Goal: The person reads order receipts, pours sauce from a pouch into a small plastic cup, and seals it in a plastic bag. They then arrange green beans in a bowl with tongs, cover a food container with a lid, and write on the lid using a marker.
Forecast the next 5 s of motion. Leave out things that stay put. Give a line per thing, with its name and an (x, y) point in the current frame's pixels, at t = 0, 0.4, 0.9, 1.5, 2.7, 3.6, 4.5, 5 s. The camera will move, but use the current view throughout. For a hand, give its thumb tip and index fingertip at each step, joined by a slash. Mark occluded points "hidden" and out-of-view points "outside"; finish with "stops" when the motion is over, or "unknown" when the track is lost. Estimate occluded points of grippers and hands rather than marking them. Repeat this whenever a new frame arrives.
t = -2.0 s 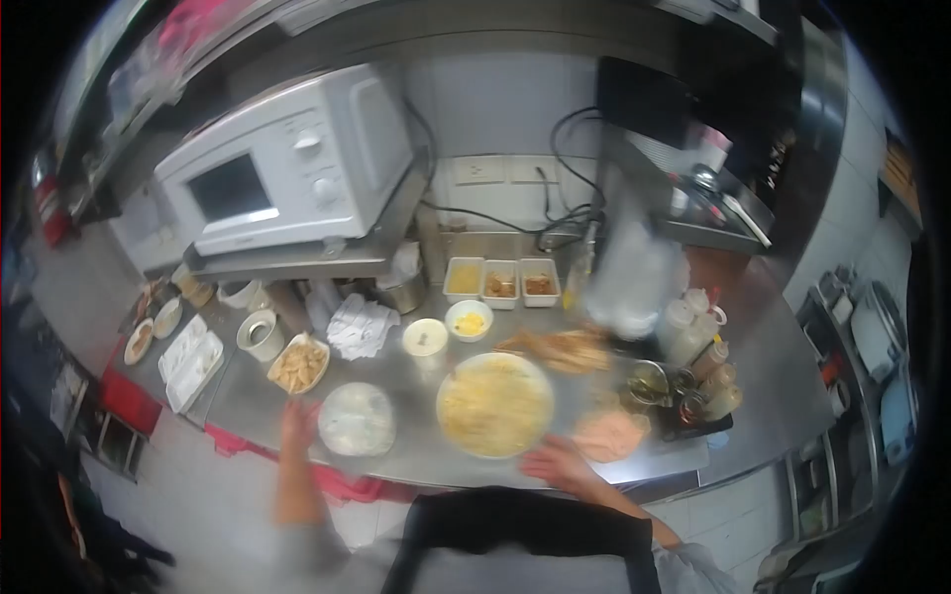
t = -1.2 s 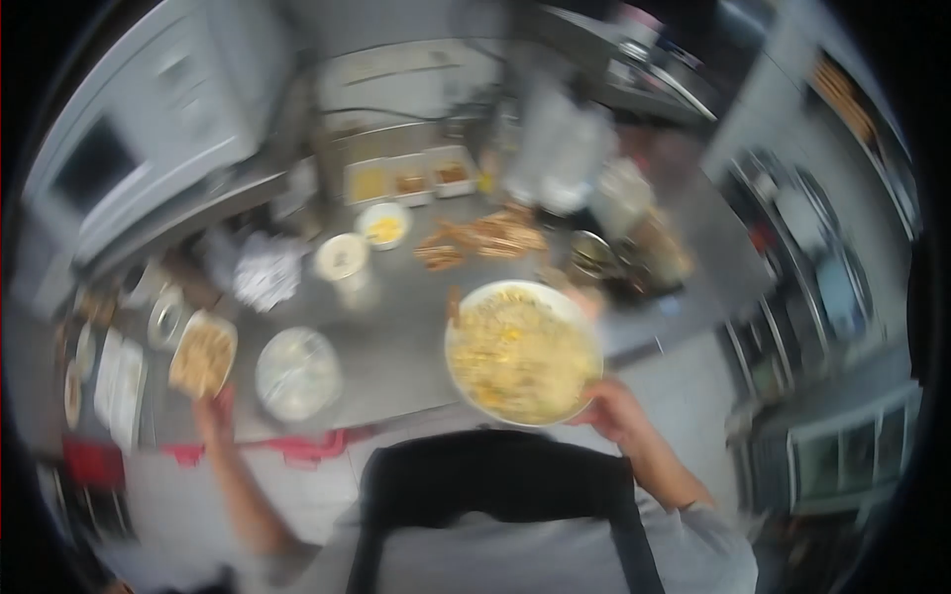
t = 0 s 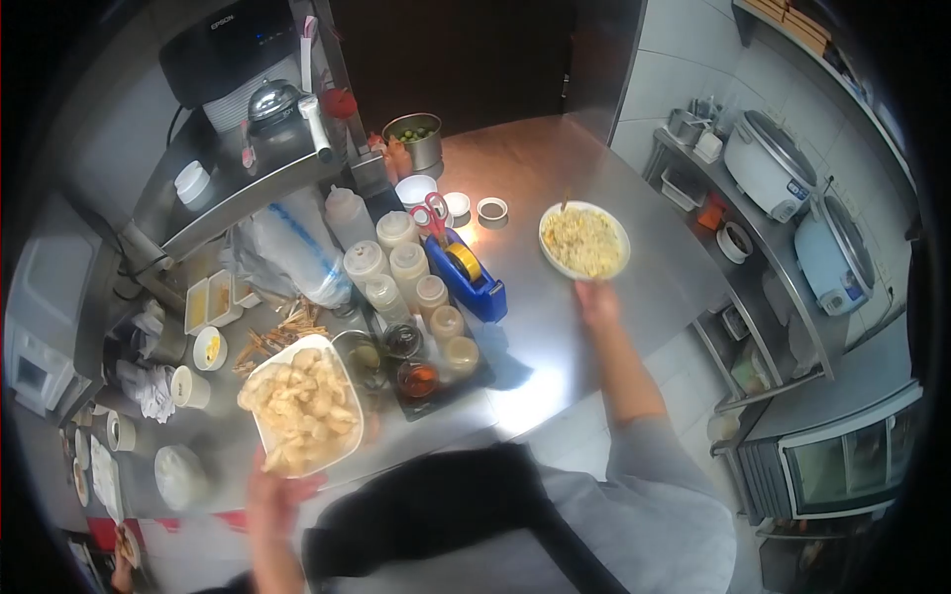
round white bowl of yellow food: (584, 242) (574, 172) stops
square white dish of pale crackers: (303, 407) (399, 360) (543, 292) (557, 234) (553, 219) stops
square white dish of brown fried food: hidden (151, 442) (151, 442) (151, 442) (126, 453) (487, 366) (617, 227) (588, 243)
left hand: (281, 464)/(279, 434) (346, 414)/(348, 373) (471, 312)/(465, 273) (238, 444)/(237, 413) (131, 487)/(132, 480) (351, 388)/(371, 337) (275, 453)/(268, 412) (247, 501)/(232, 462)
right hand: (594, 277)/(598, 273) (533, 288)/(503, 271) (605, 285)/(589, 270) (571, 254)/(568, 249) (395, 404)/(411, 369) (564, 392)/(552, 342) (641, 241)/(651, 234) unknown

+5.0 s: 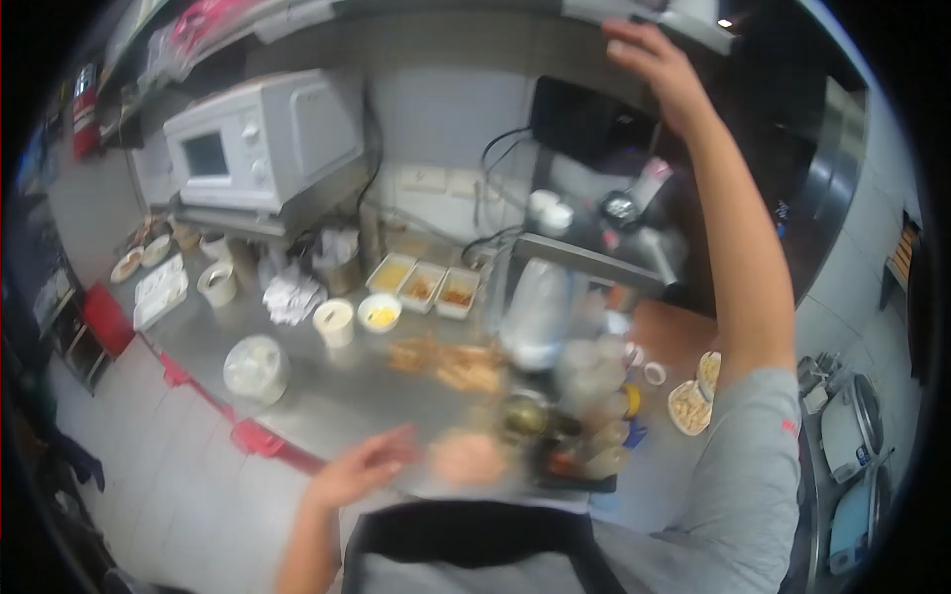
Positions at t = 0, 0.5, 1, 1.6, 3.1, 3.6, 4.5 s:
white paper order receipt: (496, 224) (350, 385) (364, 404) (365, 404) (645, 42) (621, 6) (611, 11)
left hand: (399, 465)/(406, 425) (280, 432)/(282, 413) (346, 419)/(349, 403) (344, 418)/(345, 406) (317, 416)/(309, 406) (317, 416)/(309, 405) (271, 383)/(258, 348)
right hand: (623, 58)/(617, 38) (362, 387)/(362, 365) (374, 419)/(377, 393) (374, 418)/(378, 393) (632, 41)/(623, 17) outside (369, 443)/(362, 431)

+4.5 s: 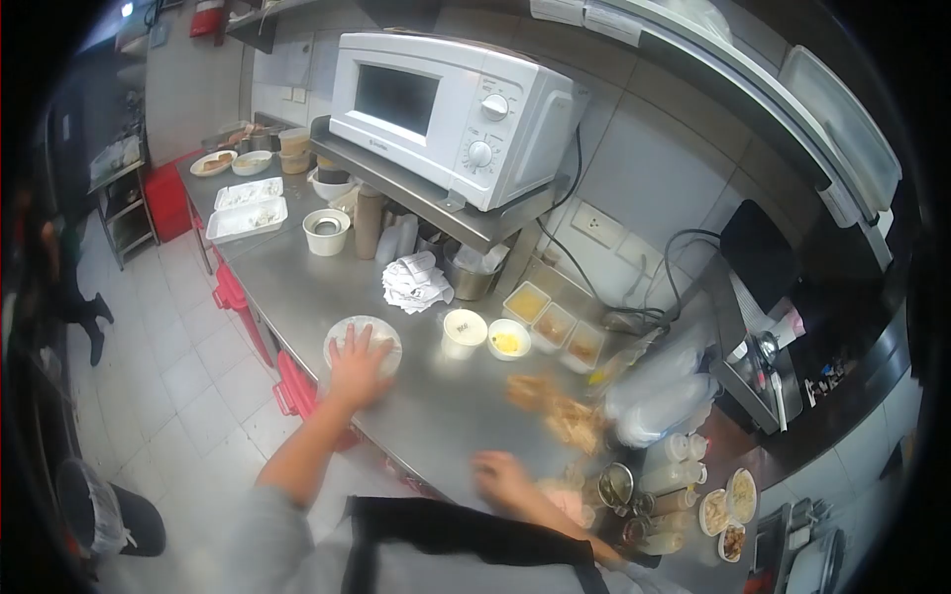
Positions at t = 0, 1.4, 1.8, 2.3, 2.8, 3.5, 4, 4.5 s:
round food container in a plastic bag: (363, 349) (358, 298) stops
white paper order receipt: hidden (398, 414) (409, 428) (471, 409) (476, 409) (464, 420) (350, 325) (339, 312)
left hand: (388, 383)/(389, 341) (404, 406)/(395, 388) (399, 413)/(406, 407) (464, 392)/(470, 385) (470, 391)/(476, 386) (452, 401)/(466, 403) (337, 312)/(346, 303) (330, 313)/(339, 287)
right hand: (477, 476)/(473, 463) (555, 457)/(560, 447) (710, 514)/(708, 518) (690, 513)/(684, 515) (666, 539)/(666, 540) (487, 420)/(484, 402) (363, 345)/(390, 320) (374, 390)/(388, 375)

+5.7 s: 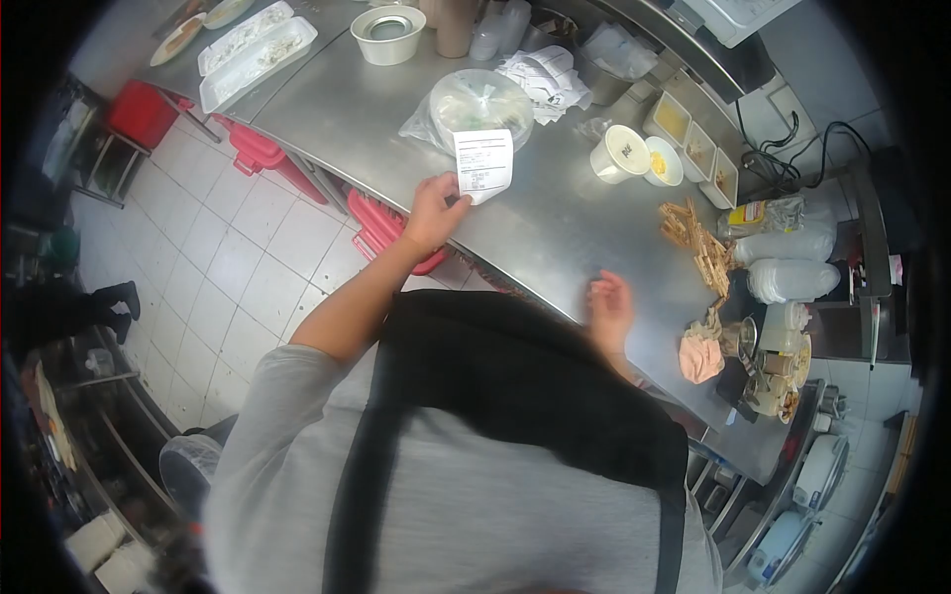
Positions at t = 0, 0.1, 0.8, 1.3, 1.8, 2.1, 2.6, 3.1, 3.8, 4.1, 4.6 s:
left hand: (467, 199)/(467, 190) (467, 200)/(466, 189) (365, 42)/(365, 57) (340, 46)/(338, 51) (347, 27)/(347, 36) (343, 14)/outside (538, 134)/(583, 33) (670, 218)/(682, 166) (523, 21)/(513, 4) (514, 5)/outside (518, 9)/outside
right hand: (595, 288)/(602, 273) (596, 288)/(602, 274) (588, 286)/(591, 280) (594, 292)/(597, 285) (596, 296)/(598, 291) (689, 320)/(694, 315) (837, 396)/(841, 396) (848, 432)/(854, 428) (859, 455)/(862, 455) (858, 452)/(859, 453) (841, 473)/(847, 469)

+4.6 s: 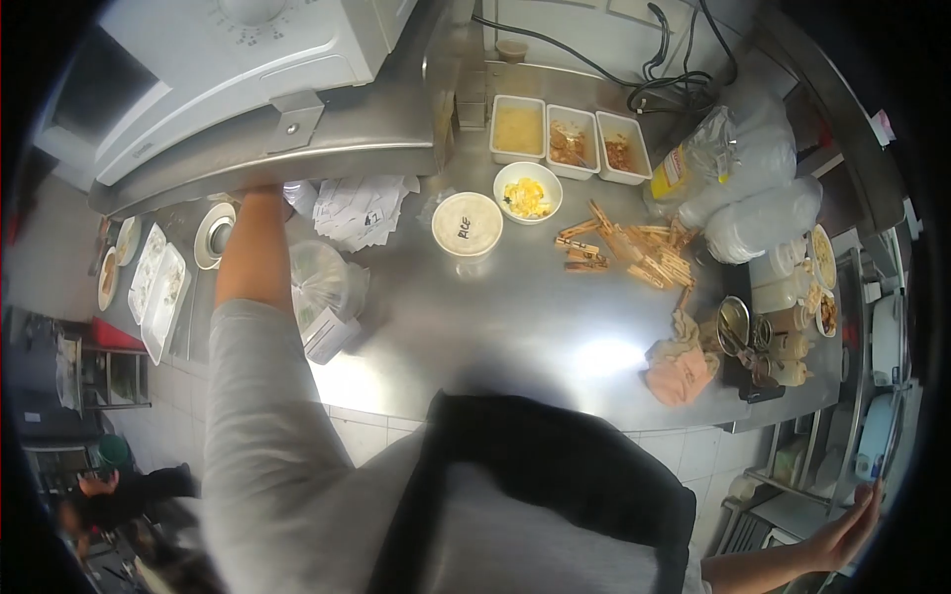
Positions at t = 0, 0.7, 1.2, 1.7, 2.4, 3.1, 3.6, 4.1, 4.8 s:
small clear plastic cup: hidden hidden hidden hidden hidden hidden (480, 334) (490, 328) (533, 317)
stack of small clear plastic cups: hidden hidden hidden hidden hidden (414, 295) (455, 359) (463, 345) (295, 175)
left hand: (293, 141)/(278, 128) (281, 142)/(267, 129) (274, 140)/(261, 127) (273, 147)/(259, 134) (280, 141)/(267, 126) (431, 320)/(421, 267) (480, 380)/(474, 335) (480, 367)/(477, 325) (308, 181)/(290, 155)

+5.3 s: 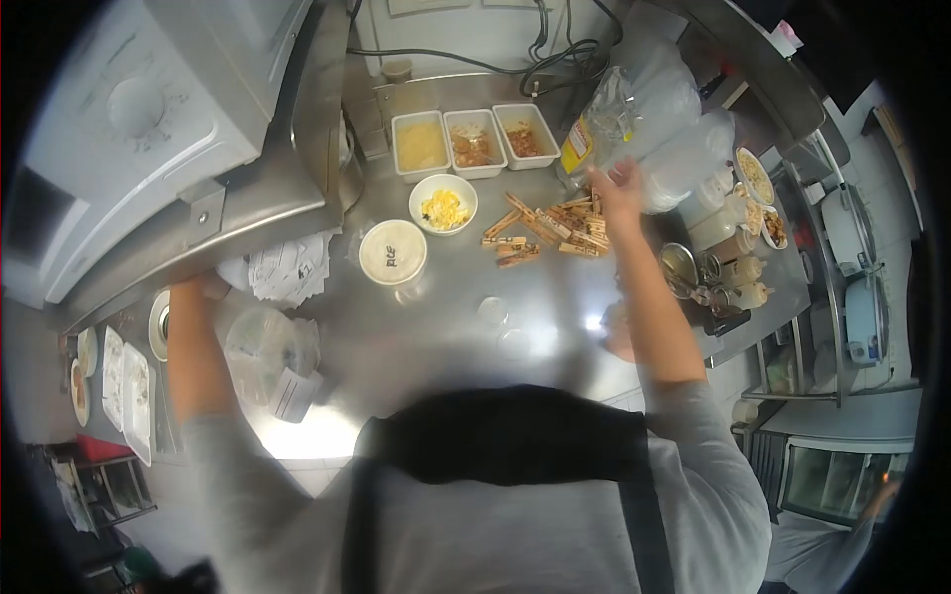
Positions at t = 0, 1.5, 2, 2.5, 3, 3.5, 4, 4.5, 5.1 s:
small clear plastic cup: (493, 312) (436, 337) (471, 350) (477, 348) (478, 348) (478, 347) (478, 347) (480, 346) (460, 343)
silver sauce pouch with yellow label: (594, 131) (578, 280) (556, 332) (551, 349) (548, 354) (545, 357) (543, 358) (545, 359) (558, 343)
left hand: (211, 224)/(196, 211) (444, 354)/(434, 328) (489, 385)/(464, 349) (495, 383)/(471, 351) (496, 381)/(472, 349) (496, 381)/(472, 349) (493, 382)/(471, 351) (495, 382)/(473, 351) (481, 380)/(457, 344)
right hand: (591, 167)/(624, 157) (617, 296)/(614, 283) (609, 324)/(611, 306) (598, 339)/(603, 318) (594, 343)/(599, 321) (591, 346)/(595, 322) (592, 348)/(597, 324) (593, 349)/(597, 325) (609, 333)/(612, 314)

